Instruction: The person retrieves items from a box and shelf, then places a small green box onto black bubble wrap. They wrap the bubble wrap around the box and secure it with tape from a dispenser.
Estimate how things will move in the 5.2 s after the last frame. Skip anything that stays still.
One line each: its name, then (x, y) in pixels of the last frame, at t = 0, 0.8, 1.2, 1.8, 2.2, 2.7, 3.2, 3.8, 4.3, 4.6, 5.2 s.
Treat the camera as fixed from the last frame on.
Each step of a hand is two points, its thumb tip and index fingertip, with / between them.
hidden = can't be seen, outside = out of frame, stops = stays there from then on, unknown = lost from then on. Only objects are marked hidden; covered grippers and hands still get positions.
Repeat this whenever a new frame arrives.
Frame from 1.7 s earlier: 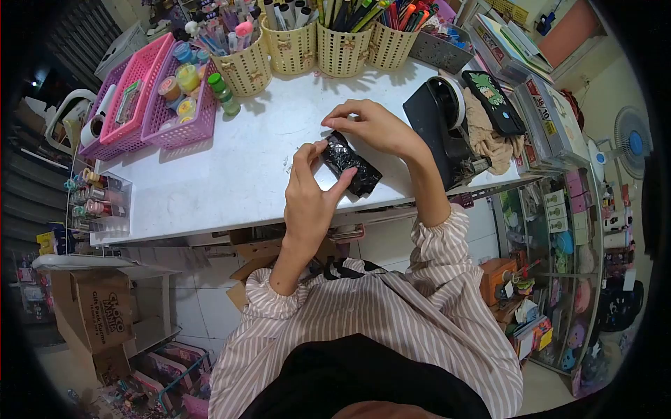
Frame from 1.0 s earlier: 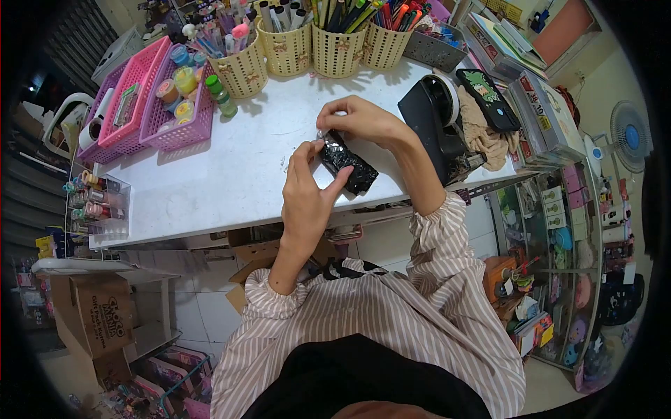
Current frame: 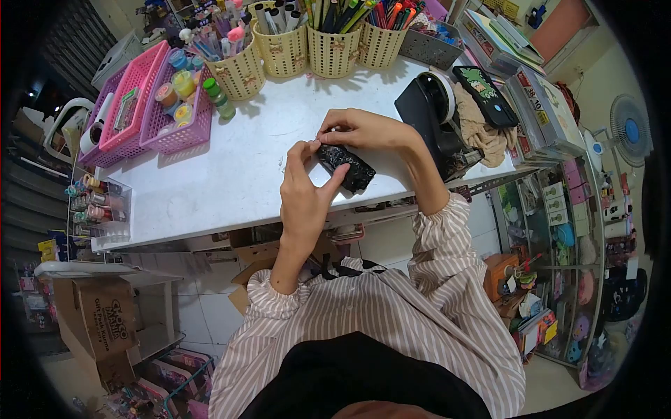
small box in black bubble wrap: (346, 166) (344, 160) (357, 162) (355, 141) (362, 141) (353, 142) (354, 156) (348, 148) (343, 145) (346, 145) (351, 148)
left hand: (345, 168)/(309, 142) (347, 162)/(314, 139) (352, 179)/(331, 151) (347, 154)/(338, 127) (350, 152)/(347, 134) (344, 143)/(345, 127) (341, 157)/(348, 144) (338, 142)/(338, 128) (337, 148)/(336, 128) (343, 161)/(338, 130) (353, 172)/(341, 138)
right hand: (321, 141)/(319, 137) (387, 178)/(388, 180) (374, 176)/(377, 172) (361, 154)/(360, 131) (363, 154)/(363, 134) (359, 138)/(354, 124) (371, 157)/(357, 147) (365, 141)/(351, 122) (342, 153)/(342, 124) (348, 158)/(351, 131) (472, 127)/(474, 123)

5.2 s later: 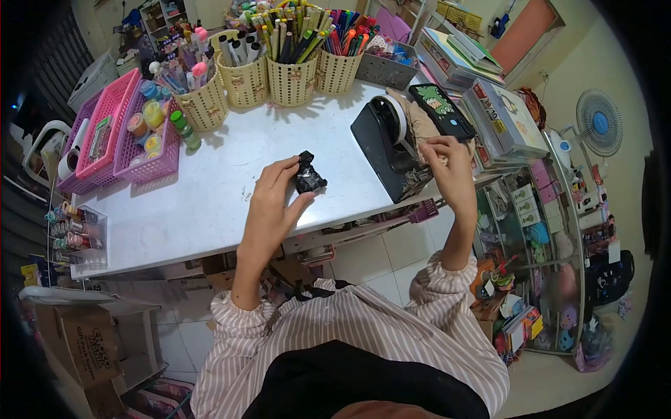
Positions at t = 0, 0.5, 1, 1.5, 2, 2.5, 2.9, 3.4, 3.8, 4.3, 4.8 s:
piece of clear tape: hidden hidden (430, 188) (375, 177) (306, 167) (299, 169) (299, 171) (301, 170) (301, 170) hidden hidden
right hand: (425, 145)/(427, 140) (425, 149)/(422, 158) (433, 184)/(426, 191) (414, 210)/(404, 217) (308, 166)/(307, 169) (300, 161)/(300, 131) (302, 164)/(306, 142) (300, 165)/(307, 148) (301, 165)/(310, 148) (309, 169)/(318, 154) (300, 171)/(324, 166)

